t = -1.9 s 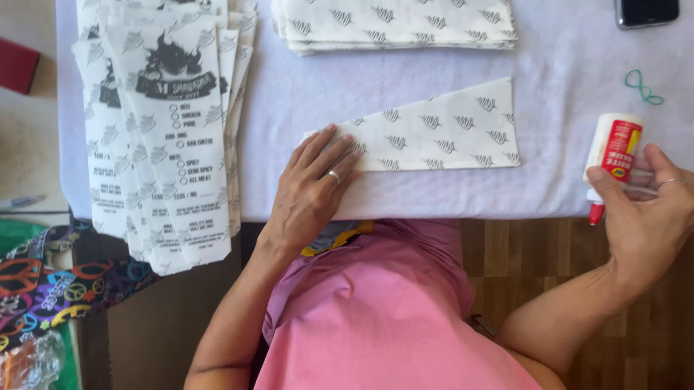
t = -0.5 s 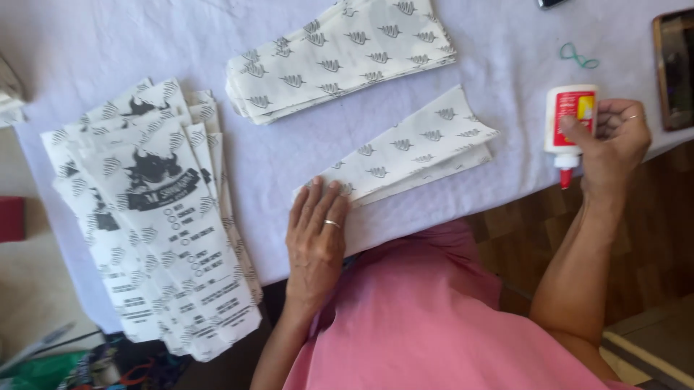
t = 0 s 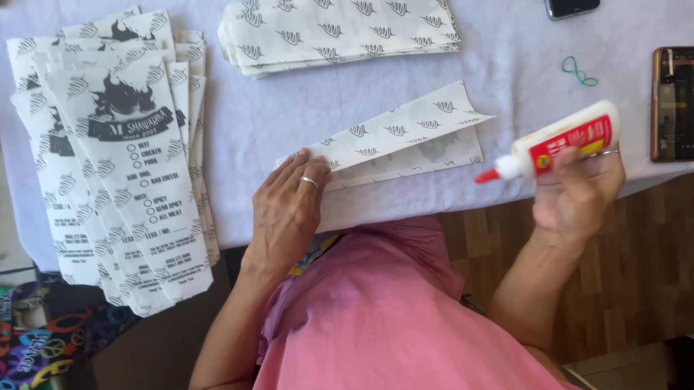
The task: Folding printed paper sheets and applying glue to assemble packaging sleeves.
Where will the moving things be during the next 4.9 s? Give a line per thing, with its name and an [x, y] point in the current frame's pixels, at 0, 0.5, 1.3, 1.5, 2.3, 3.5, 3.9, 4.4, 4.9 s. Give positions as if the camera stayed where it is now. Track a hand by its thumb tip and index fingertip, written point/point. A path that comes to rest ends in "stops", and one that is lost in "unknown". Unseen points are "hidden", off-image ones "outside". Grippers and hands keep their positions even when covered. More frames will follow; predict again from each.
white glue bottle with red cap: [558, 144] [502, 170] [559, 159] [520, 162] [375, 169] [563, 138] stops
printed paper sleeve: [390, 141] [395, 153] [395, 146] [391, 151] [377, 138] [383, 149] [382, 150] [385, 149] [372, 156]
left hand: [323, 174]/[323, 169] [322, 169]/[319, 174] [321, 162]/[314, 172] [317, 154]/[302, 173] [310, 159]/[306, 155] [329, 189]/[333, 193] [346, 203]/[354, 187] [394, 183]/[386, 144] [371, 222]/[279, 160]
right hand: [566, 147]/[582, 123] [493, 174]/[531, 168] [551, 159]/[587, 161] [514, 164]/[549, 164] [368, 183]/[405, 149] [447, 164]/[444, 167] [412, 153]/[408, 145] [405, 172]/[413, 105] [409, 182]/[427, 96]

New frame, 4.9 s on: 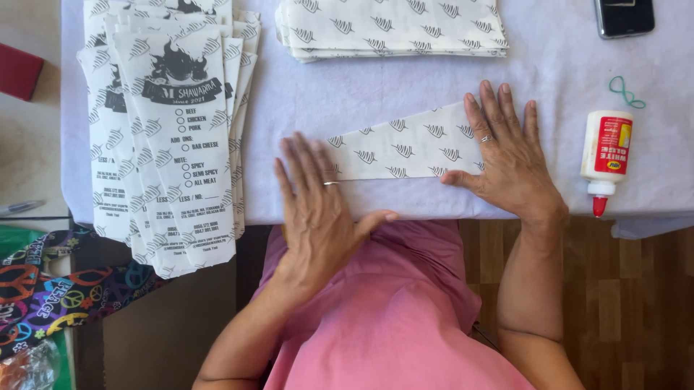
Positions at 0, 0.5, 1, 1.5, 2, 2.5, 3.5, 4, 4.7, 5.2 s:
white glue bottle with red cap: [606, 152] [606, 152] [606, 152] [612, 159] [502, 178] [634, 190] [412, 173] [585, 149] [600, 157] [600, 157]
printed paper sleeve: [410, 146] [421, 199] [190, 150] stops
printed paper sleeve: [395, 22] [392, 18] [423, 134] [426, 143] [431, 142] [437, 144] [432, 130] [424, 145] [426, 145] [420, 149]
left hand: [399, 214]/[318, 140] [360, 220]/[381, 203] [168, 153]/[138, 120] [390, 176]/[393, 160] [382, 151]/[376, 155] [385, 145]/[375, 147] [377, 132]/[377, 135] [384, 187]/[398, 161] [391, 209]/[407, 173] [407, 232]/[338, 152]
right hand: [441, 181]/[470, 97] [438, 57]/[423, 17] [504, 164]/[504, 144] [617, 165]/[627, 164] [481, 192]/[531, 172] [617, 192]/[668, 181] [399, 191]/[434, 167] [594, 153]/[634, 151] [431, 227]/[451, 162] [472, 213]/[506, 159]

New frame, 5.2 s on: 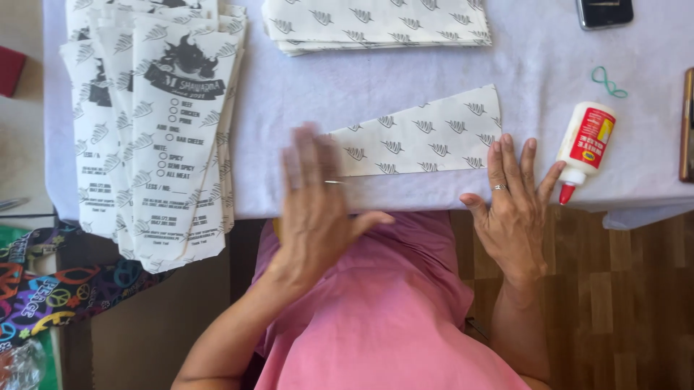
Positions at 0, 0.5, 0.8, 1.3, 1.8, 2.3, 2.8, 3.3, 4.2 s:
white glue bottle with red cap: [586, 143] [586, 143] [586, 143] [586, 143] [597, 142] [464, 162] [589, 162] [492, 157] [576, 128]
printed paper sleeve: [410, 138] [394, 171] [150, 119] [148, 134] stops
printed paper sleeve: [377, 17] [377, 17] [376, 12] [392, 134] [399, 129] [402, 130] [413, 129] [409, 126] [400, 133]
left hand: [399, 220]/[328, 140] [348, 206]/[348, 173] [122, 158]/[65, 133] [346, 168]/[351, 144] [356, 162]/[359, 151] [351, 142]/[340, 148] [349, 135]/[336, 146] [346, 129]/[340, 139] [353, 193]/[367, 159]
right hand: [462, 199]/[494, 145] [471, 99]/[483, 81] [414, 61]/[398, 9] [451, 165]/[455, 132] [583, 152]/[601, 149] [453, 169]/[481, 159] [578, 164]/[623, 160] [486, 162]/[516, 152] [586, 129]/[601, 117]

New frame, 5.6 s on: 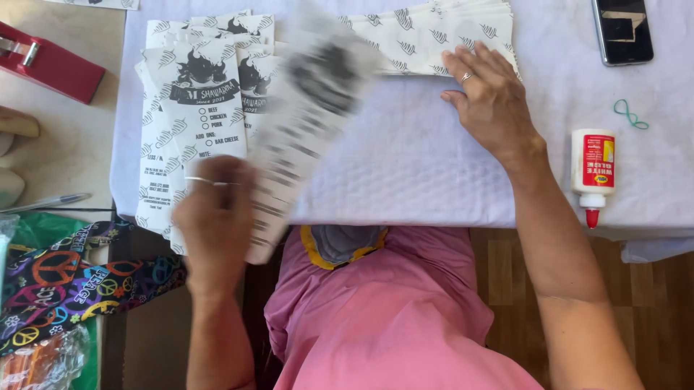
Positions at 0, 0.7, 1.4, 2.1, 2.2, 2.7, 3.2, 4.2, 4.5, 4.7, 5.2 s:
white glue bottle with red cap: [593, 168] [591, 164] [494, 170] [604, 177] [588, 175] [435, 167] [550, 146] [596, 168] stops
printed paper sleeve: [298, 130] [229, 140] stops
printed paper sleeve: [423, 41] [433, 145] [439, 142] [446, 146] [444, 144] [438, 129] [427, 149] stops
left hand: [247, 172]/[238, 172] [396, 176]/[395, 149] [387, 153]/[380, 157] [387, 147]/[378, 153] [385, 147]/[377, 152] [376, 136]/[377, 139] [380, 188]/[391, 170] [381, 179]/[384, 180] [380, 179]/[383, 180] [377, 181]/[383, 180] [405, 206]/[408, 177]
right hand: [446, 96]/[446, 54] [577, 182]/[638, 164] [475, 178]/[504, 166] [587, 179]/[630, 166] [572, 179]/[610, 168] [416, 182]/[448, 160] [552, 158]/[572, 140] [474, 176]/[472, 177] [475, 175]/[473, 176] [476, 175]/[474, 176] [471, 215]/[475, 173]

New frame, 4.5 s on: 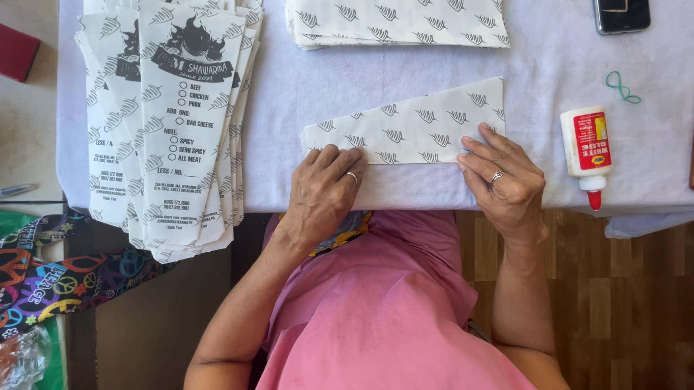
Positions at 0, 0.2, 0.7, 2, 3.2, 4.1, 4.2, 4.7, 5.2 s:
white glue bottle with red cap: [586, 147] [586, 147] [586, 147] [586, 147] [586, 147] [586, 147] [586, 147] [614, 146] [487, 161]
printed paper sleeve: [412, 129] [412, 130] [415, 127] [409, 136] [400, 177] [137, 135] stops
printed paper sleeve: [399, 18] [399, 18] [399, 18] [399, 18] [399, 18] [420, 132] [420, 131] [420, 133] [426, 125]
left hand: [359, 162]/[363, 163] [357, 164]/[363, 164] [387, 191]/[390, 159] [404, 202]/[402, 164] [383, 210]/[408, 184] [320, 162]/[323, 154] [362, 160]/[357, 142] [374, 161]/[378, 146] [368, 133]/[363, 139]
right hand: [461, 156]/[459, 158] [462, 156]/[461, 158] [456, 200]/[461, 155] [421, 156]/[423, 129] [484, 112]/[519, 77] [516, 152]/[524, 129] [585, 153]/[616, 127] [590, 173]/[618, 145] [466, 176]/[508, 156]

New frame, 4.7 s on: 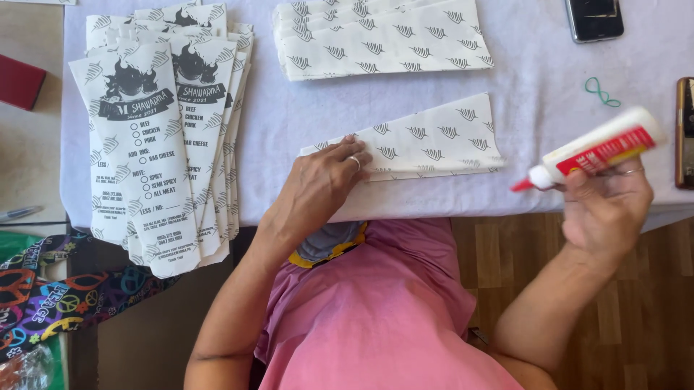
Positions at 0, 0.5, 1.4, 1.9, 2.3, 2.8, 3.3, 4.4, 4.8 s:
white glue bottle with red cap: [594, 148] [473, 168] [508, 168] [374, 169] [556, 138] [572, 153] [572, 153] [573, 150] [592, 155]
printed paper sleeve: [410, 143] [414, 136] [416, 134] [412, 122] [403, 146] [403, 147] [394, 156] [166, 154] [166, 154]
printed paper sleeve: [388, 46] [388, 46] [388, 46] [388, 46] [388, 46] [388, 46] [388, 46] [414, 151] [415, 151]
left hand: [364, 171]/[368, 158] [356, 145]/[352, 151] [353, 136]/[346, 145] [347, 129]/[348, 135] [372, 206]/[382, 167] [384, 227]/[388, 173] [392, 231]/[381, 185] [366, 184]/[366, 155] [368, 179]/[372, 165]
right hand: [574, 176]/[600, 148] [455, 183]/[494, 162] [498, 176]/[519, 170] [363, 188]/[389, 167] [560, 139]/[572, 135] [405, 212]/[421, 160] [483, 179]/[519, 145] [562, 163]/[602, 138] [572, 172]/[601, 150]

